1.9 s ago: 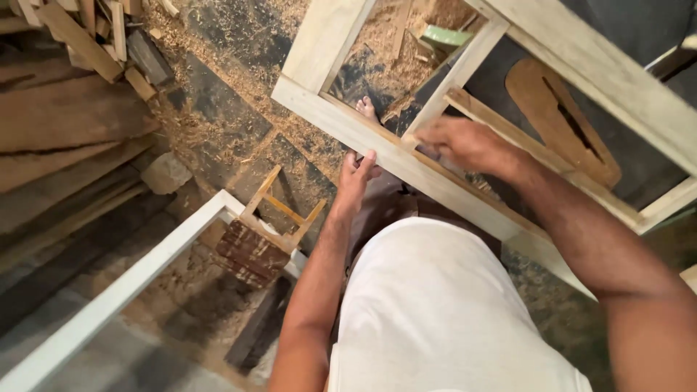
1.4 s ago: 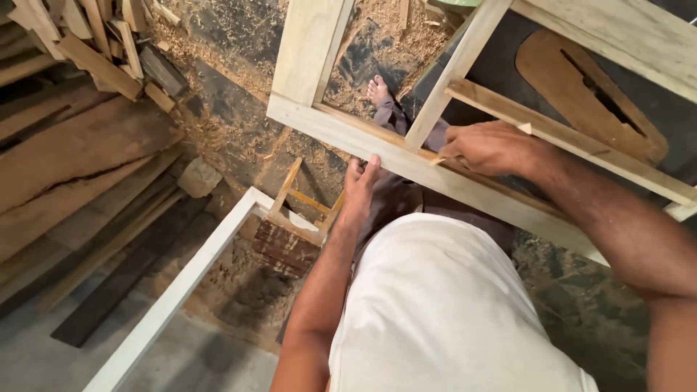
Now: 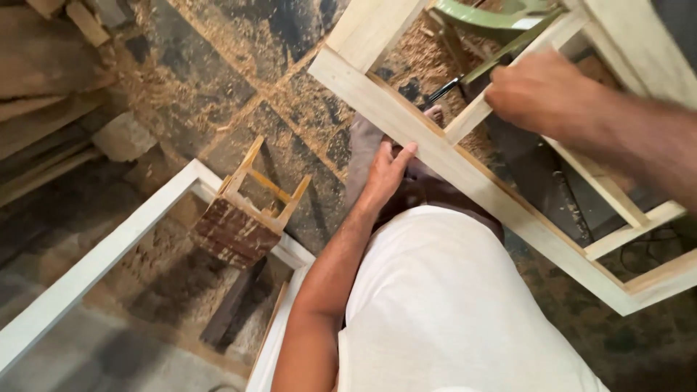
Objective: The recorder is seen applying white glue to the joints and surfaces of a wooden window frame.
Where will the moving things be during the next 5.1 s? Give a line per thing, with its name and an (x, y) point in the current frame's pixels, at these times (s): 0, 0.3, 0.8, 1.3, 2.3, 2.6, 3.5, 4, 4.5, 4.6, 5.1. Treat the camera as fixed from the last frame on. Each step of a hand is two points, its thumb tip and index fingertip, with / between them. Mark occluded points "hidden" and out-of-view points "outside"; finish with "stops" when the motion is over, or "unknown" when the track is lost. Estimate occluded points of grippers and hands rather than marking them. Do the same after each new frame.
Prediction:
pale wooden window frame: (566, 147) (566, 145) (567, 150) (565, 153) (572, 152) (576, 155) (590, 160) (582, 153) (562, 140) (575, 152) (582, 164)
flat wooden glue stick: (497, 116) (506, 150) (498, 150) (539, 184) (599, 56) (596, 94) (608, 55) (525, 119) (487, 187) (484, 205) (488, 268)
left hand: (413, 145)/(405, 131) (413, 143)/(406, 129) (416, 144)/(401, 147) (481, 101)/(473, 96) (480, 135)/(476, 114) (424, 144)/(416, 125) (317, 21)/outside outside outside outside (481, 61)/(461, 58)
right hand: (529, 109)/(533, 111) (515, 155)/(511, 140) (507, 157)/(501, 144) (546, 189)/(545, 177) (553, 77)/(545, 71) (596, 104)/(588, 98) (594, 46)/(590, 43) (532, 93)/(516, 77) (495, 171)/(487, 156) (496, 187)/(488, 174) (502, 261)/(498, 246)

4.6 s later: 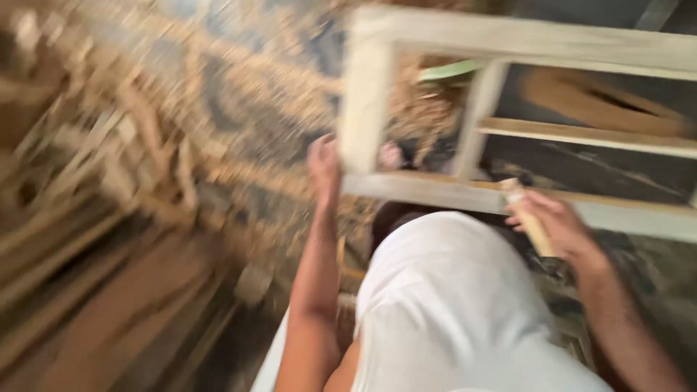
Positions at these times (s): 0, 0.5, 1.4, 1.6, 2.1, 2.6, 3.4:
pale wooden window frame: (583, 136) (603, 140) (664, 148) (687, 153) (687, 153) (687, 153) (663, 152)
flat wooden glue stick: (527, 218) (577, 273) outside outside outside outside outside
left hand: (329, 143)/(329, 135) (442, 127)/(426, 134) outside outside (696, 158)/(672, 166) outside outside
right hand: (526, 200)/(516, 190) (585, 261)/(577, 247) outside outside outside outside outside

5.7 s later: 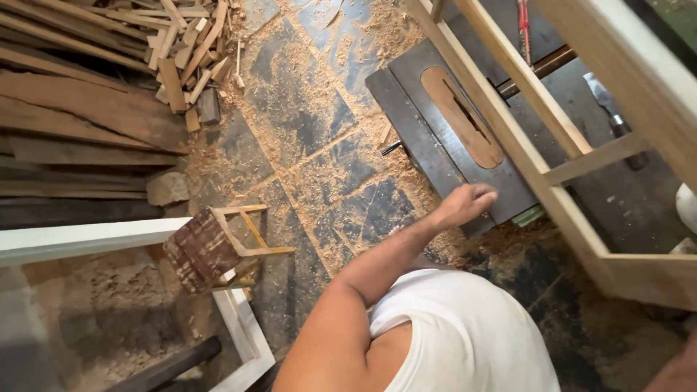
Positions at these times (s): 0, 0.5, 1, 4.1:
pale wooden window frame: hidden (534, 118) (523, 143) (412, 264)
left hand: (494, 198)/(492, 195) (495, 251)/(489, 259) (478, 260)/(475, 260) (402, 256)/(432, 258)

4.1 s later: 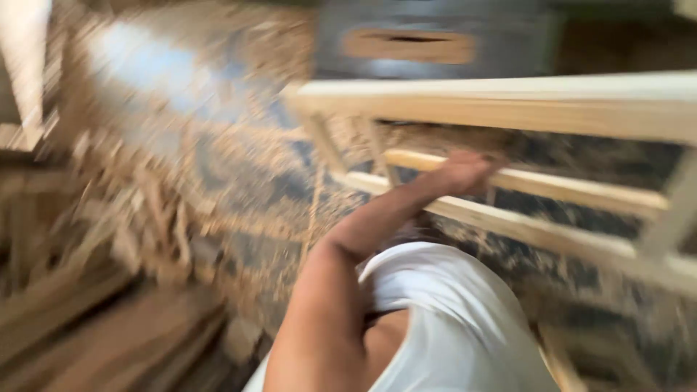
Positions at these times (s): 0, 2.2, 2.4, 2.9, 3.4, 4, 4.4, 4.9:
pale wooden window frame: (501, 177) outside outside outside outside outside stops
left hand: (483, 183)/(509, 158) (680, 326)/(681, 319) (694, 301)/(693, 290) (677, 300)/(670, 289) (691, 329)/(685, 314) (673, 352)/(666, 339) (677, 385)/(668, 369) (594, 294)/(597, 277)
right hand: (682, 249)/(654, 244) outside outside outside outside outside outside outside

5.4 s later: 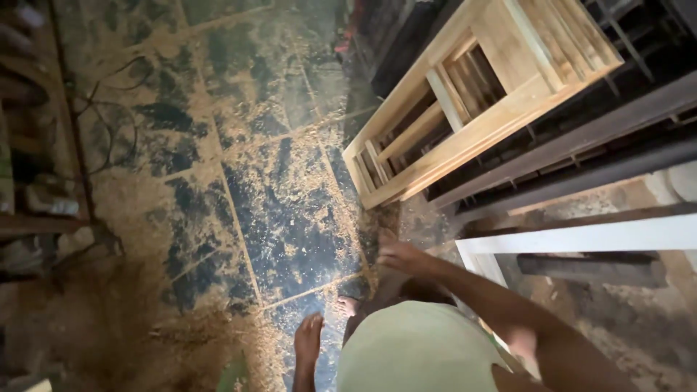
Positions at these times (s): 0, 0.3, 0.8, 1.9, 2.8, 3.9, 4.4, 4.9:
flat wooden glue stick: outside outside outside outside outside outside (200, 353) (415, 297)
left hand: (318, 317)/(318, 313) (322, 297)/(323, 292) (344, 262)/(343, 255) outside outside outside outside/(184, 389) (314, 229)/(318, 219)
right hand: (380, 262)/(384, 260) (376, 254)/(377, 251) (406, 236)/(405, 241) outside outside outside (176, 355)/(180, 336) (401, 273)/(397, 262)

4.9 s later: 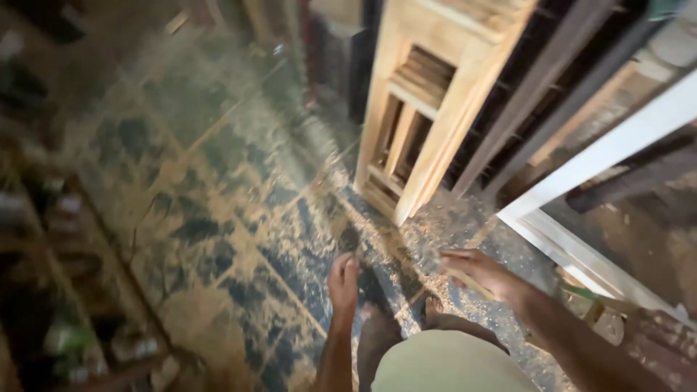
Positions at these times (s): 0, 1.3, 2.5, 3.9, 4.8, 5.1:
pale wooden window frame: (407, 114) (373, 127) (342, 147) (337, 148) stops
flat wooden glue stick: (468, 281) (468, 229) (397, 159) (409, 162) (427, 155) (423, 169)
pale wooden window frame: (414, 105) (428, 70) (404, 106) (406, 109) stops
left hand: (349, 263)/(348, 254) (450, 89)/(442, 46) (399, 121)/(407, 100) (401, 122)/(406, 100) (397, 125)/(406, 101) (394, 125)/(403, 102)
right hand: (443, 265)/(437, 258) (481, 206)/(473, 210) (394, 142)/(413, 130) (411, 145)/(418, 130) (419, 141)/(419, 122) (416, 154)/(413, 140)

